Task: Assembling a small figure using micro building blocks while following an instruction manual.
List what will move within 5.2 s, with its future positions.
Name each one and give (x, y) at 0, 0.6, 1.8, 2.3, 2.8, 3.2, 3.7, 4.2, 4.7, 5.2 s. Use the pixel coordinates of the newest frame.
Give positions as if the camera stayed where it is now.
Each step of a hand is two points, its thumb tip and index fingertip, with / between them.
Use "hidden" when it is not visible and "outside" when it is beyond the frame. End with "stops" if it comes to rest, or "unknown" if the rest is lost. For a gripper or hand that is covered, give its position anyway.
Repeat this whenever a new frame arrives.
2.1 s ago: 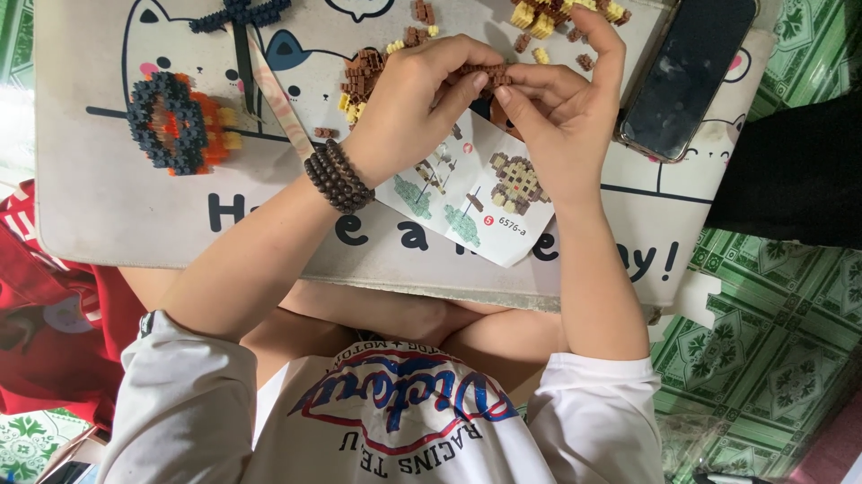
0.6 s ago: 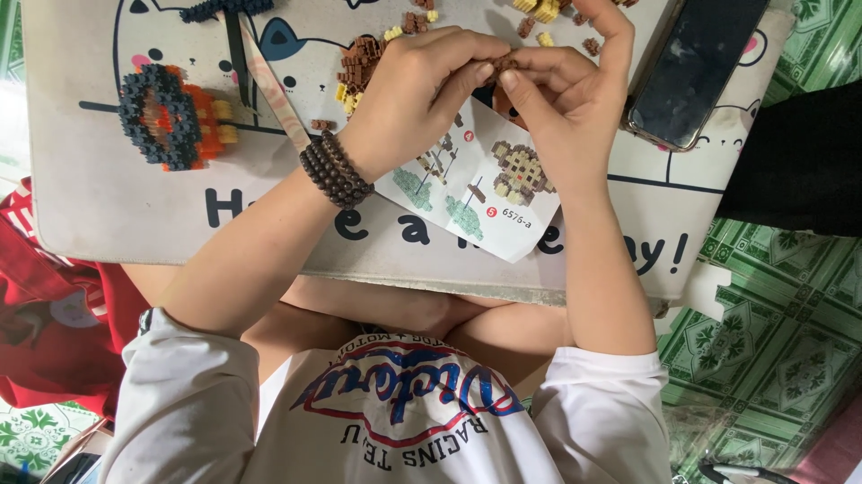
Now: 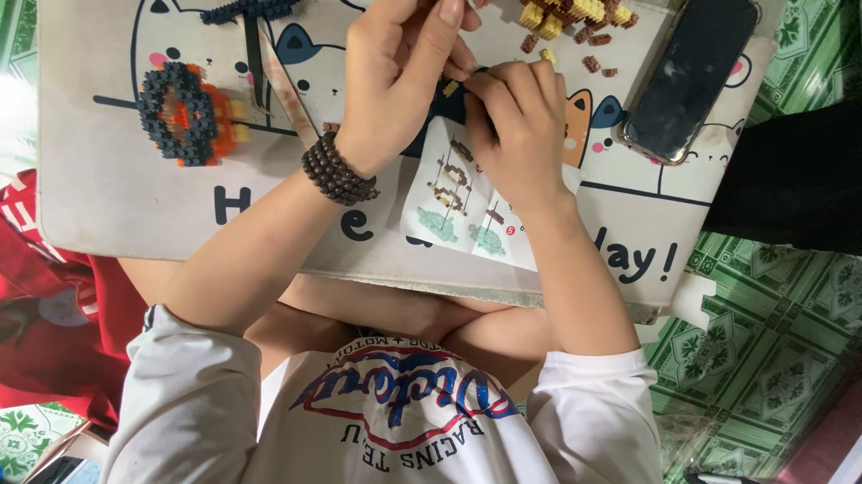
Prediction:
small brown brick: hidden hidden (505, 54) (510, 77) hidden hidden hidden hidden hidden hidden
left hand: (450, 12)/(469, 14) (488, 56)/(512, 31) (483, 115)/(482, 129) (478, 53)/(506, 35) (496, 70)/(499, 69) (496, 69)/(500, 80) (495, 72)/(496, 83) (495, 70)/(495, 82) (495, 70)/(488, 86) (495, 72)/(487, 85)
right hand: (481, 86)/(472, 83) (476, 86)/(477, 75) (516, 64)/(514, 62) (528, 75)/(531, 51) (522, 81)/(552, 49) (519, 82)/(549, 52) (517, 85)/(546, 55) stops

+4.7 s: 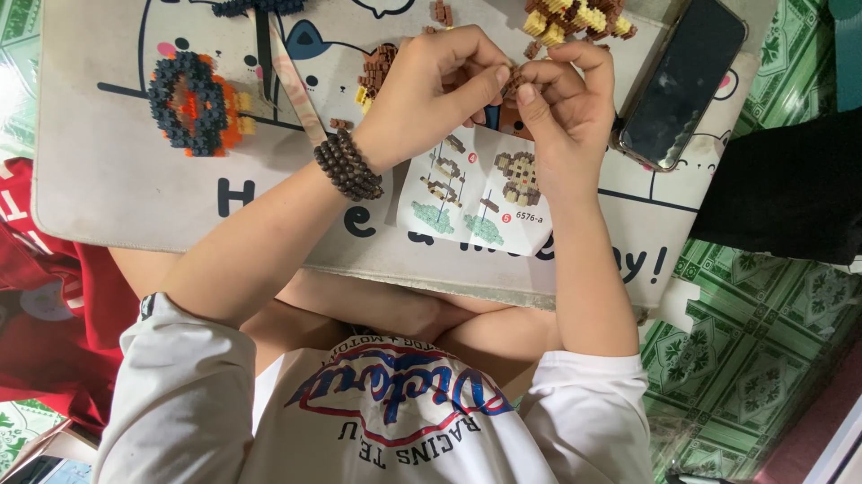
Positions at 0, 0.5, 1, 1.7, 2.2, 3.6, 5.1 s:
brown micro-block assembly: (512, 79) (512, 82) (512, 80) (512, 79) (511, 82) (495, 75) (512, 68)
left hand: (507, 71)/(499, 86) (507, 73)/(498, 86) (505, 73)/(498, 83) (503, 73)/(498, 85) (504, 73)/(497, 88) (509, 81)/(510, 74) (510, 69)/(512, 72)
right hand: (524, 89)/(554, 62) (522, 87)/(551, 62) (525, 87)/(554, 60) (523, 87)/(556, 61) (523, 88)/(553, 61) (519, 88)/(536, 66) (525, 86)/(527, 68)

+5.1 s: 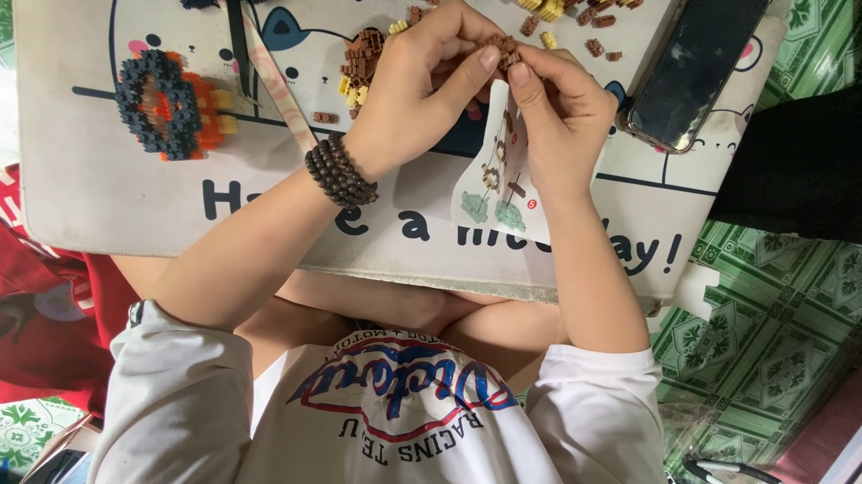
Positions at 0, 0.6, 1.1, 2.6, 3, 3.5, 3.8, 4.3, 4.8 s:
left hand: (495, 51)/(498, 54) (496, 58)/(499, 60) (498, 57)/(498, 64) (497, 60)/(502, 59) (498, 65)/(502, 67) (502, 72)/(504, 65) (506, 72)/(504, 71) (498, 54)/(508, 58) (500, 56)/(508, 57)

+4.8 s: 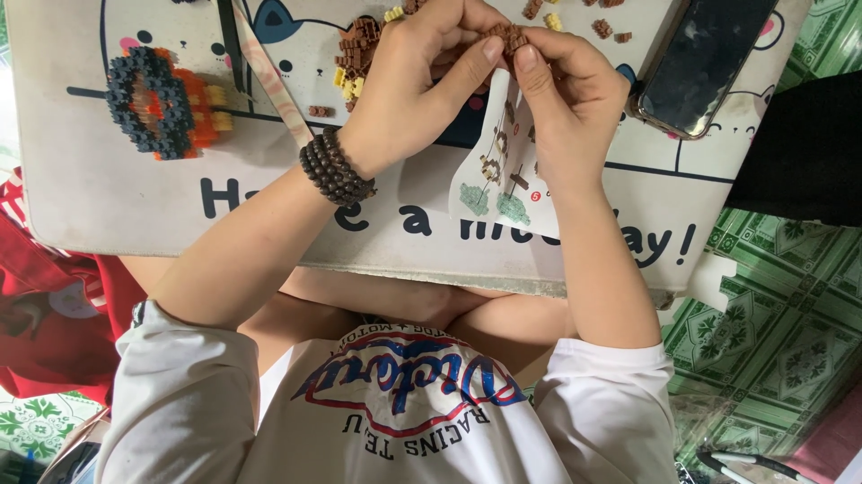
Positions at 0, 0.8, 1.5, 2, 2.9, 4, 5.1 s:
brown micro-block assembly: (506, 36) (505, 38) (504, 39) (504, 42) (509, 40) (508, 43) (495, 15)
left hand: (498, 41)/(507, 42) (500, 45)/(510, 42) (499, 43)/(508, 48) (500, 47)/(506, 49) (492, 39)/(501, 58) (497, 53)/(508, 59) (476, 17)/(493, 24)
right hand: (524, 53)/(522, 33) (522, 53)/(516, 40) (520, 56)/(513, 43) (517, 56)/(511, 50) (543, 50)/(520, 39) (520, 60)/(521, 47) (570, 54)/(540, 57)

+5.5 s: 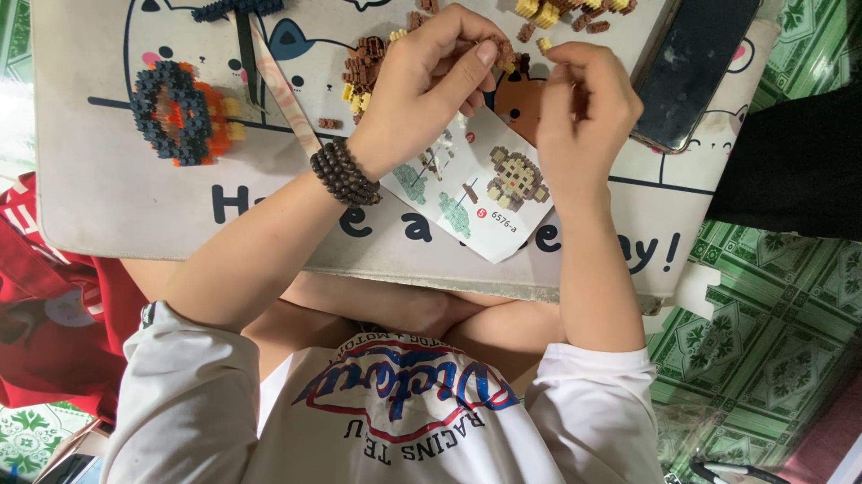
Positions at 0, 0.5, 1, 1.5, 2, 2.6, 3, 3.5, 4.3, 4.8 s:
brown micro-block assembly: (500, 50) (465, 58) (470, 84) (468, 83) (466, 81) (473, 84) (491, 68) stops
left hand: (487, 50)/(498, 56) (477, 53)/(482, 64) (484, 79)/(485, 87) (489, 77)/(491, 83) (484, 75)/(485, 84) (488, 79)/(485, 88) (492, 68)/(492, 70) (498, 77)/(496, 73) (495, 77)/(486, 81) (496, 75)/(487, 79)
right hand: (563, 73)/(547, 57) (542, 72)/(521, 34) (555, 75)/(527, 47) (545, 52)/(539, 34) (544, 56)/(546, 48) (531, 64)/(546, 38) (526, 76)/(531, 55) (522, 79)/(534, 48) (524, 79)/(517, 56) (527, 78)/(532, 55)

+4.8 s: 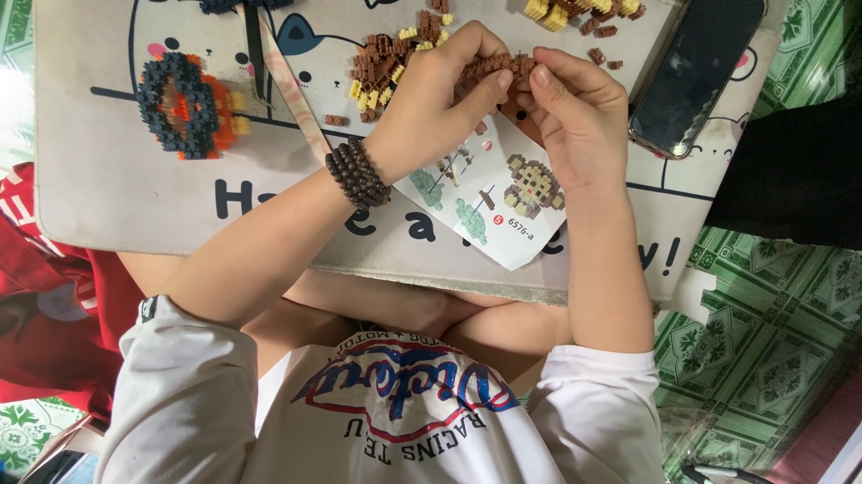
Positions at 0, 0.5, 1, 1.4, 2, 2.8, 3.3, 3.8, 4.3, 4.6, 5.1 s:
left hand: (508, 73)/(498, 77) (507, 71)/(500, 74) (509, 71)/(500, 72) (507, 71)/(499, 76) (508, 74)/(496, 81) (510, 79)/(500, 82) (512, 79)/(501, 81) (515, 82)/(510, 82) (516, 87)/(515, 80) (514, 73)/(512, 72) (512, 72)/(509, 79)
right hand: (536, 78)/(541, 56) (534, 74)/(537, 51) (534, 74)/(543, 65) (533, 73)/(541, 67) (529, 75)/(539, 70) (530, 76)/(545, 80) (533, 75)/(548, 78) (539, 81)/(553, 85) (537, 78)/(554, 84) (554, 74)/(559, 68) (567, 66)/(562, 68)

